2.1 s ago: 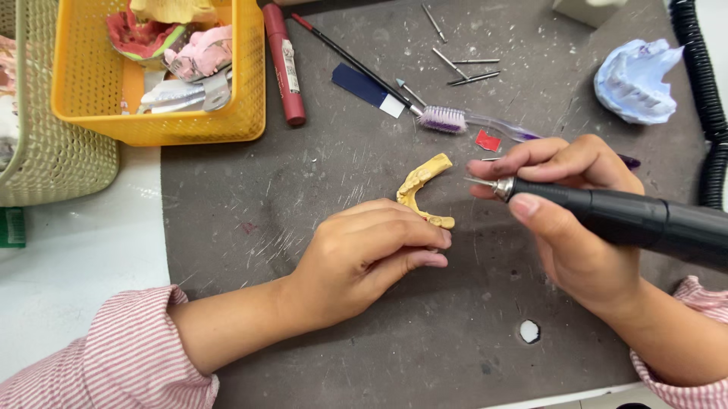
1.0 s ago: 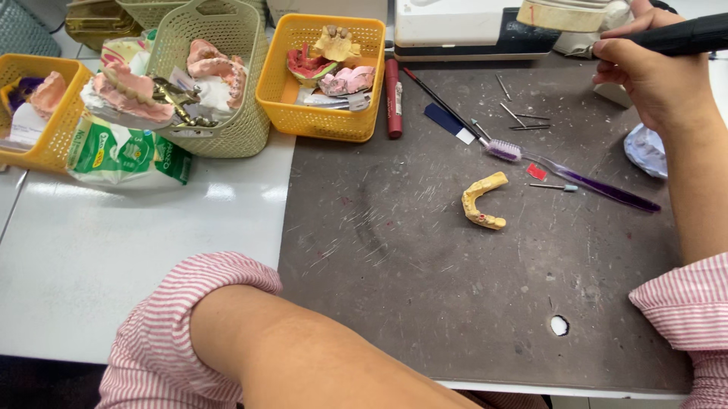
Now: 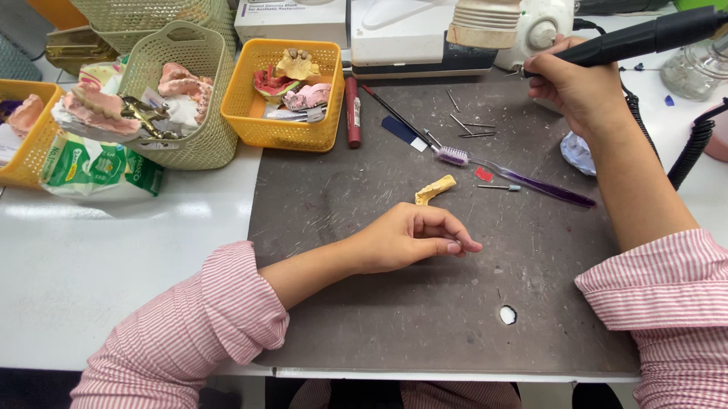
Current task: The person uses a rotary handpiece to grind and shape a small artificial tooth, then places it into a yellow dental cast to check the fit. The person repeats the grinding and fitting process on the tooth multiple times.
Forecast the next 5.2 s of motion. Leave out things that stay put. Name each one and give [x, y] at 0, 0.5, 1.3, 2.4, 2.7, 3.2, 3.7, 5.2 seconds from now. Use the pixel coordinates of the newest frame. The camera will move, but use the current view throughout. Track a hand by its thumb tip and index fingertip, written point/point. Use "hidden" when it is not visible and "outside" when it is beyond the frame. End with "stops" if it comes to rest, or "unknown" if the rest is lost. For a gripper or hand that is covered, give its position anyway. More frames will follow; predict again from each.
black rotary handpiece: [628, 42] [626, 61] [724, 56] [560, 202] [552, 197] [544, 196] [544, 200] [540, 205]
small artificial tooth: hidden hidden [445, 264] [447, 205] [444, 202] [443, 202] [444, 206] [442, 208]
left hand: [455, 250]/[470, 246] [451, 243]/[468, 236] [443, 271]/[456, 256] [436, 208]/[445, 201] [436, 206]/[442, 197] [435, 206]/[441, 199] [437, 209]/[441, 202] [434, 212]/[437, 205]
right hand: [525, 57]/[534, 54] [531, 64]/[544, 59] [631, 38]/[641, 39] [481, 215]/[484, 199] [478, 212]/[479, 195] [475, 212]/[476, 194] [473, 213]/[477, 198] [467, 215]/[474, 198]

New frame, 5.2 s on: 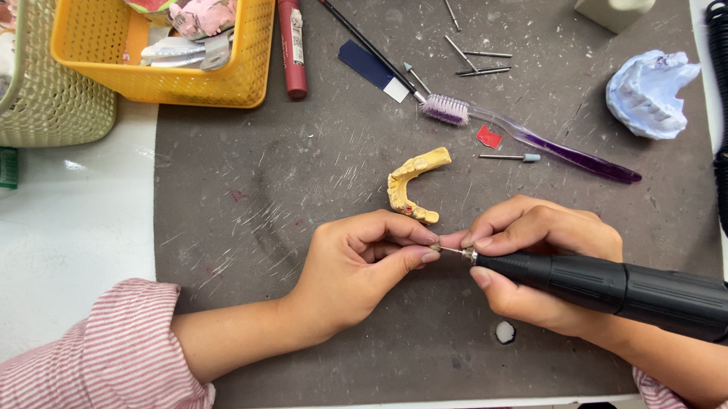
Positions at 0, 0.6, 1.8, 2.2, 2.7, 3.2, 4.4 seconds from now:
black rotary handpiece: [603, 285] [597, 291] [592, 296] [604, 292] [597, 291] [587, 299] [576, 308]
small artificial tooth: [436, 248] [429, 248] [425, 246] [425, 245] [425, 250] [418, 260] [416, 260]
left hand: [423, 255]/[429, 239] [419, 255]/[425, 240] [412, 252]/[420, 237] [413, 253]/[418, 237] [414, 260]/[424, 240] [412, 265]/[410, 256] [412, 266]/[408, 261]
right hand: [475, 270]/[489, 250] [468, 272]/[483, 252] [464, 274]/[476, 254] [480, 267]/[491, 248] [476, 274]/[485, 253] [468, 282]/[475, 259] [454, 283]/[467, 260]

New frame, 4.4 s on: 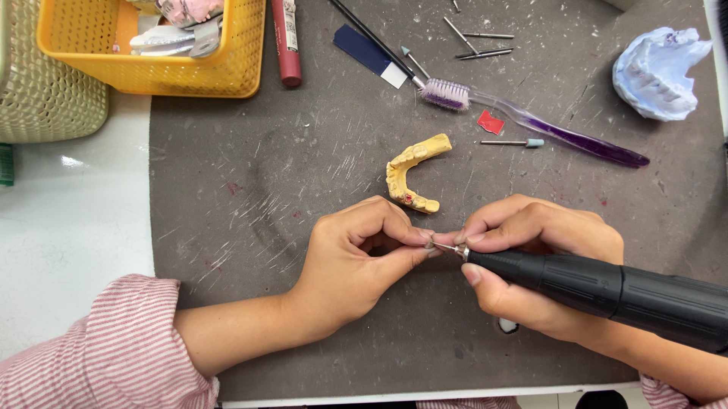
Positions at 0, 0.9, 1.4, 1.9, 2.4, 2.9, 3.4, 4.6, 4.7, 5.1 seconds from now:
black rotary handpiece: [598, 287] [600, 290] [596, 296] [592, 297] [591, 305] [590, 307] [585, 302] [583, 308] stops
right hand: [469, 266]/[483, 242] [471, 266]/[481, 243] [468, 270]/[482, 246] [465, 269]/[479, 247] [461, 273]/[475, 251] stops

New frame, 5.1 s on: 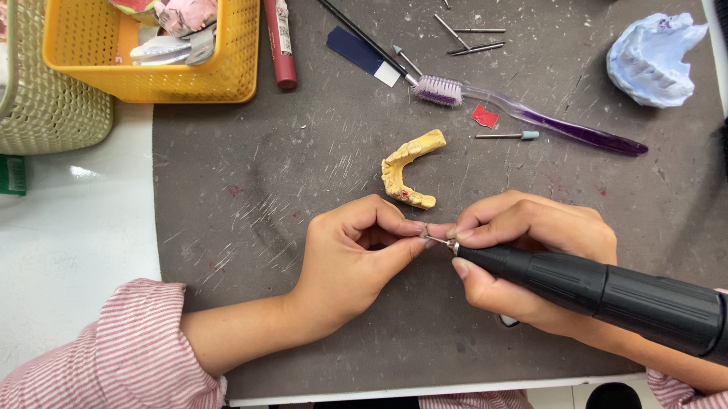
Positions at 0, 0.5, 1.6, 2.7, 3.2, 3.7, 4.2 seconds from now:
black rotary handpiece: [587, 287] [591, 286] [603, 267] [596, 273] [596, 277] [595, 282] [596, 283]

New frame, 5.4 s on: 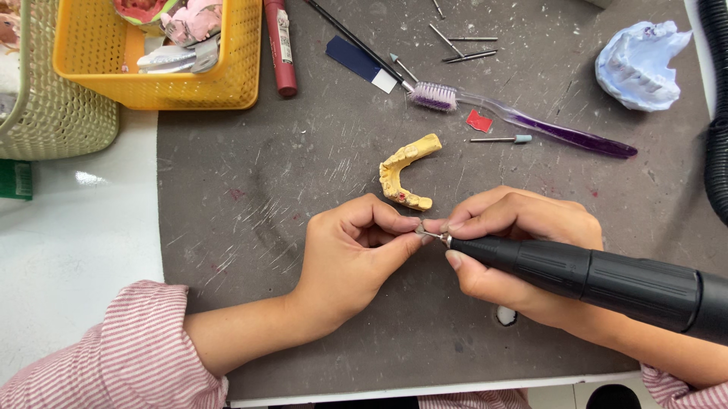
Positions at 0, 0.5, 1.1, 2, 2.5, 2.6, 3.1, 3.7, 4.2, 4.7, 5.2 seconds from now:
black rotary handpiece: [580, 275] [581, 275] [579, 275] [587, 272] [587, 274] [591, 270] [590, 270] [595, 260] [600, 254] [590, 264] [592, 261]
right hand: [455, 253]/[460, 231] [456, 255]/[464, 233] [456, 254]/[461, 230] [460, 252]/[470, 233] [460, 252]/[470, 233] [462, 254]/[471, 234] [461, 251]/[472, 232] [468, 248]/[474, 228] [476, 246]/[479, 226] [466, 252]/[474, 231] [469, 253]/[473, 230]

